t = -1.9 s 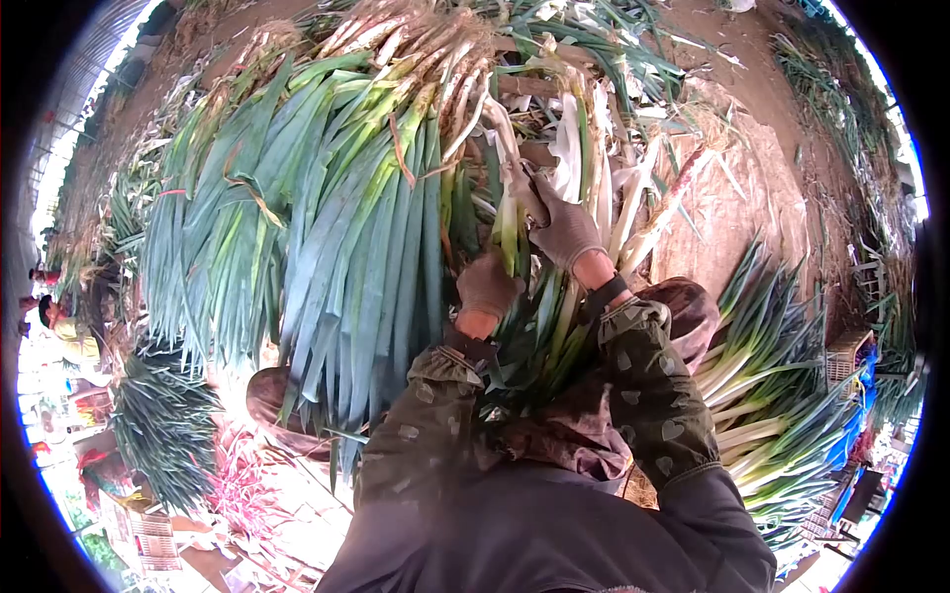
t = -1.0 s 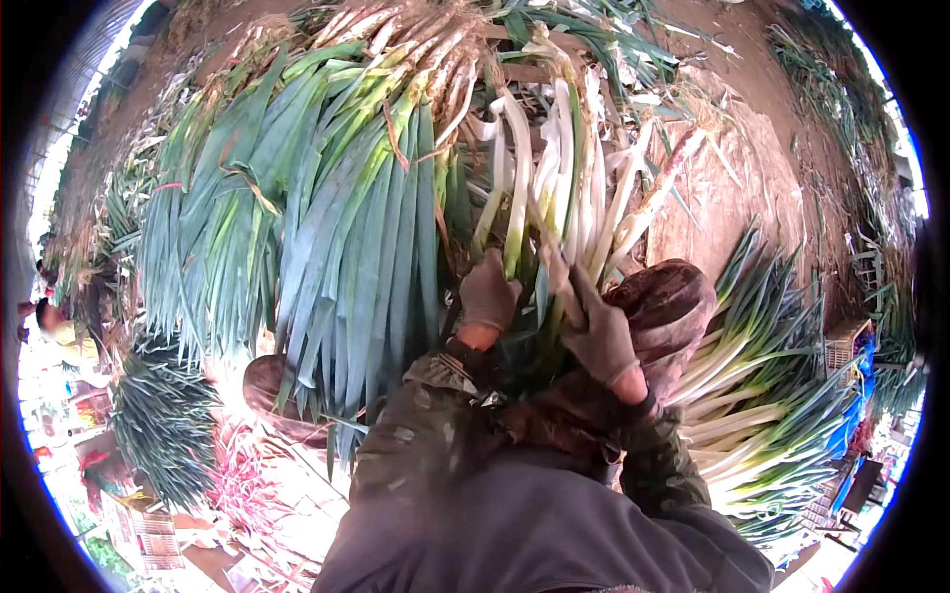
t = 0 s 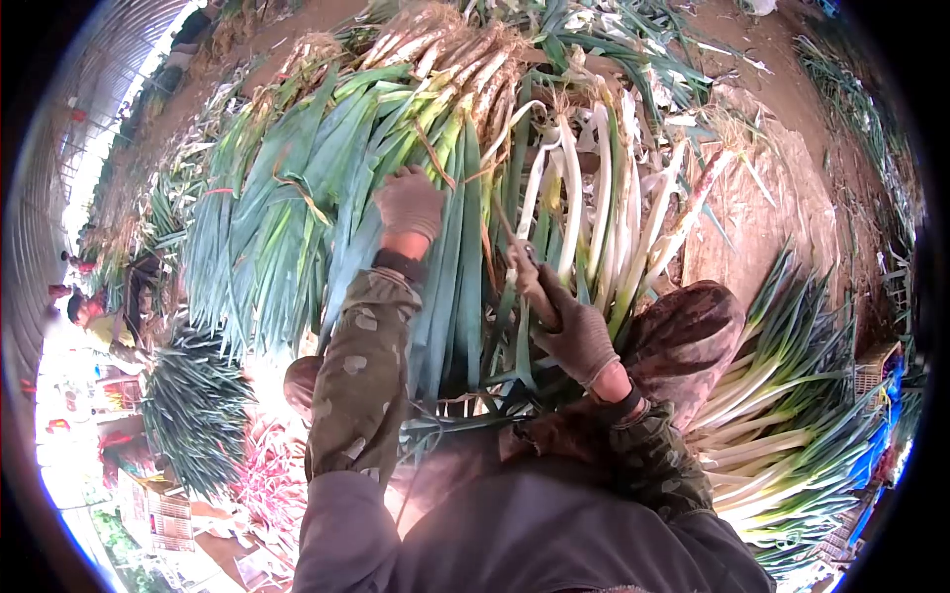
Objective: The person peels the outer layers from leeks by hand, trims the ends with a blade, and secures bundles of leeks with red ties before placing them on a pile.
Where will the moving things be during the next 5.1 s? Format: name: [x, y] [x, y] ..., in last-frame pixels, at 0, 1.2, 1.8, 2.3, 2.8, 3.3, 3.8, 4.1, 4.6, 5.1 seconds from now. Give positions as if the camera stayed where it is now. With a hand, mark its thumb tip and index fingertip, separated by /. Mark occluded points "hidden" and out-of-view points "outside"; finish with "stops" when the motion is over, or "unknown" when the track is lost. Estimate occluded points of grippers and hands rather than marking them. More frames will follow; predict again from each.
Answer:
knife with wrapped handle: [524, 270] [531, 258] [527, 182] [533, 164] [573, 296] [582, 238] [606, 260] [625, 263] [641, 252] [640, 248]
thick leek: [442, 163] [508, 237] [508, 231] [508, 225] [513, 247] [526, 296] [530, 263] [540, 254] [565, 256] [556, 249]
left hand: [440, 195]/[415, 177] [520, 292]/[494, 244] [515, 294]/[500, 262] [511, 289]/[514, 281] [520, 307]/[521, 296] [534, 369]/[530, 350] [551, 261]/[518, 242] [557, 239]/[538, 221] [583, 248]/[568, 223] [584, 232]/[565, 213]
right hand: [538, 327]/[550, 261] [546, 305]/[554, 246] [539, 218]/[545, 170] [538, 205]/[548, 159] [579, 355]/[594, 295] [582, 286]/[602, 235] [596, 309]/[620, 254] [612, 316]/[638, 263] [624, 305]/[648, 251] [622, 295]/[648, 245]

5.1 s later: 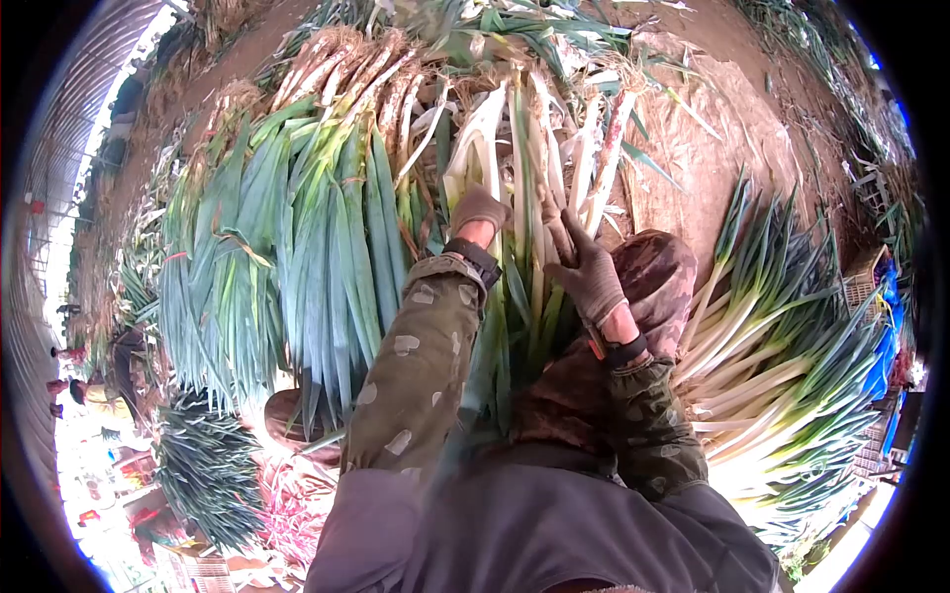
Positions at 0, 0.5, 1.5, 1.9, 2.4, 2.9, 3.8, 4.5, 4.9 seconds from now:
knife with wrapped handle: [551, 216] [571, 232] [539, 302] hidden hidden hidden [529, 358] stops
curved leek: [493, 230] [511, 231] [495, 237] [478, 192] [446, 183] [361, 164] [459, 255] [483, 309] [497, 249]
thick leek: [482, 237] [493, 238] [475, 237] [456, 196] [86, 111] [379, 165] [492, 265] [507, 303] [531, 260]
bunch of leek peels and leaves: hidden hidden hidden hidden hidden hidden [325, 206] [246, 217] [332, 265]
left hand: [506, 213]/[484, 199] [519, 211]/[504, 196] [502, 216]/[492, 205] [491, 208]/[474, 181] [135, 71]/[165, 47] [400, 145]/[440, 106] [474, 264]/[458, 230] [209, 186]/[210, 186] [282, 236]/[306, 204]
right hand: [549, 267]/[567, 211] [569, 299]/[588, 236] [560, 370]/[565, 306] [465, 172]/[472, 173] unknown

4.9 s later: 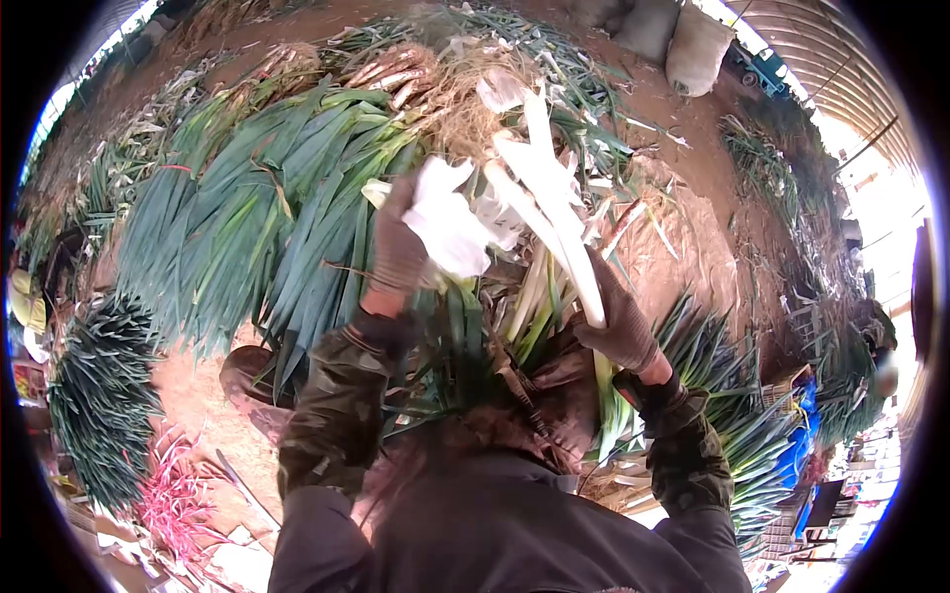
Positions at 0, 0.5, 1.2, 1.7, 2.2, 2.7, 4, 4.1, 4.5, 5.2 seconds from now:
curved leek: [564, 259] [587, 300] [604, 336] [658, 285] [629, 288] [599, 283] [569, 293] hidden hidden hidden
thick leek: [582, 274] [623, 308] [636, 346] [666, 309] [638, 304] [607, 305] [583, 315] [565, 312] [530, 357] [481, 255]
bunch of leek peels and leaves: [442, 222] [474, 278] [365, 102] [535, 304] [611, 37] [568, 84] hidden hidden hidden hidden
left hand: [410, 179]/[437, 168] [488, 214]/[514, 217] [392, 186]/[382, 167] [571, 276]/[590, 230] [637, 128]/[633, 86] [554, 111]/[550, 112] [491, 163]/[494, 90] [530, 255]/[559, 195] [461, 368]/[493, 338] [512, 301]/[510, 304]
right hand: [580, 331]/[588, 247] [602, 382]/[586, 335] [613, 398]/[623, 347] [650, 344]/[667, 290] [624, 344]/[643, 285] [600, 340]/[618, 281] [580, 359]/[593, 297] [565, 362]/[572, 296] [568, 367]/[527, 322] [533, 341]/[542, 308]

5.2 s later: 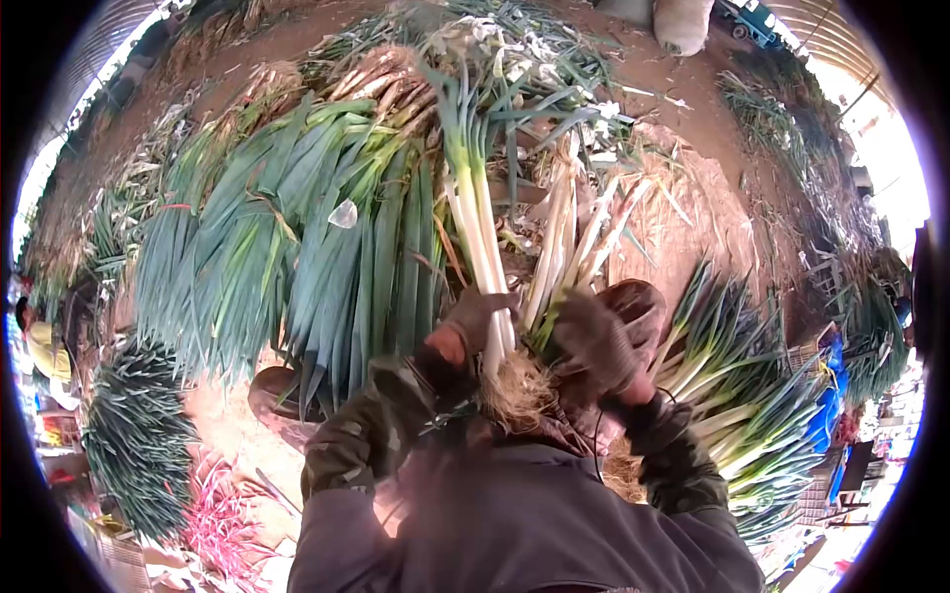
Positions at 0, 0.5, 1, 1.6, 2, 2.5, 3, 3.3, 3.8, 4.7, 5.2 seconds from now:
thick leek: [484, 252] [535, 265] [681, 275] [717, 506] [724, 459] hidden hidden hidden hidden hidden hidden
slender white leek: [549, 259] [549, 259] [549, 259] [549, 259] [549, 259] [549, 251] [539, 238] [550, 249] [538, 250] [595, 292] [560, 265]
straight white leek: hidden hidden hidden hidden [615, 215] [615, 215] [615, 215] [615, 215] [615, 215] [565, 251] [541, 221]
left hand: [521, 295]/[521, 297] [547, 314]/[543, 318] [705, 212]/[701, 191] [549, 285]/[538, 262] [539, 309]/[525, 300] [543, 305]/[532, 294] [515, 298]/[506, 301] [458, 205]/[462, 208] [543, 190]/[537, 187] [559, 246]/[554, 236] [540, 217]/[534, 213]
right hand: [546, 335]/[552, 300] [505, 359]/[517, 326] [694, 365]/[726, 337] [681, 504]/[683, 518] [719, 458]/[736, 467] [551, 274]/[553, 270] [540, 216]/[537, 216] [546, 229]/[542, 228] [523, 251]/[518, 237] [576, 277]/[570, 276] [535, 258]/[530, 249]

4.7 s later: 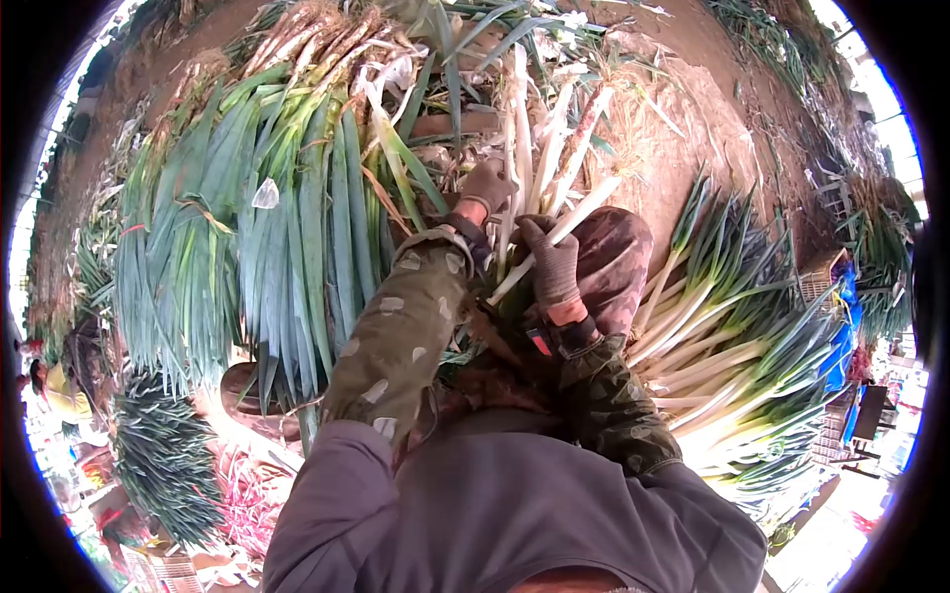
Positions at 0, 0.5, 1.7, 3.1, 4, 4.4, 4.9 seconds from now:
slender white leek: [549, 240] [504, 210] [525, 200] hidden [709, 337] hidden hidden
straight white leek: [508, 193] [451, 168] [494, 158] hidden [705, 334] hidden hidden
thin leek with loose skin: [524, 163] [524, 163] [524, 163] [524, 163] [524, 163] [525, 185] [495, 175]
left hand: [512, 182]/[508, 171] [474, 155]/[469, 150] [403, 83]/[389, 23] unknown
right hand: [527, 222]/[520, 220] [475, 205]/[471, 193] [501, 179]/[490, 179] unknown

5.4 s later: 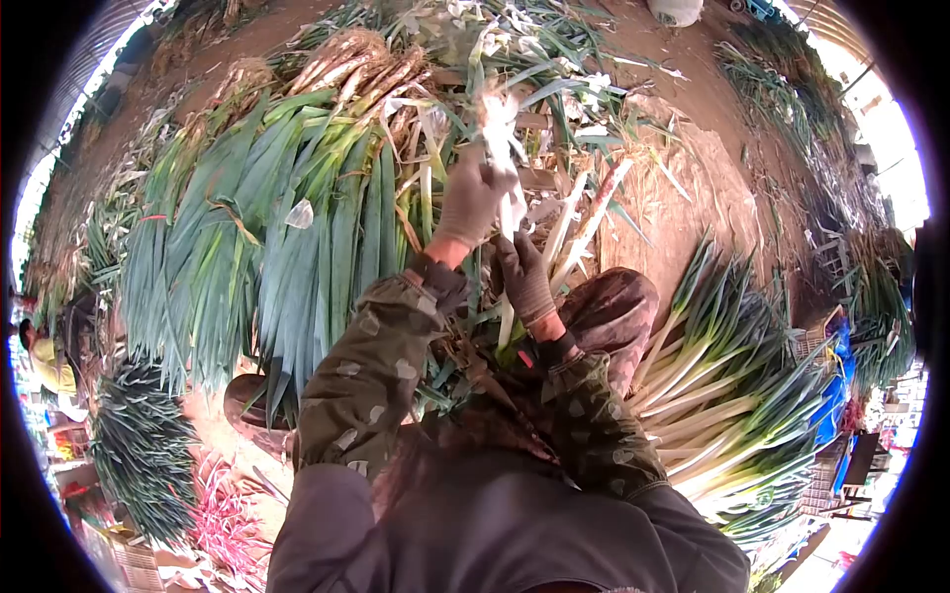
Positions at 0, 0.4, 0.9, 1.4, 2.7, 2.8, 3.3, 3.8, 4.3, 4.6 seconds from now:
thin leek with loose skin: [508, 230] [521, 228] [528, 248] [504, 263] [884, 222] [872, 270] hidden hidden hidden hidden
white leek with papery skin: [561, 225] [561, 225] [561, 225] [561, 225] [546, 251] [550, 252] [536, 266] [531, 258] [519, 278] [552, 278]
left hand: [515, 175]/[498, 153] [525, 149]/[522, 149] [461, 99]/[458, 87] [477, 152]/[480, 147] [536, 275]/[532, 276] [538, 282]/[531, 279] [535, 290]/[529, 275] [518, 272]/[500, 253] [454, 147]/[460, 155] [520, 209]/[505, 157]
right hand: [500, 244]/[493, 248] [518, 229]/[508, 231] [532, 248]/[517, 266] [504, 261]/[496, 269] [891, 311]/[893, 302] [862, 340]/[868, 331] [655, 334]/[659, 323] [519, 257]/[530, 262] [523, 283]/[515, 289] [556, 267]/[534, 284]

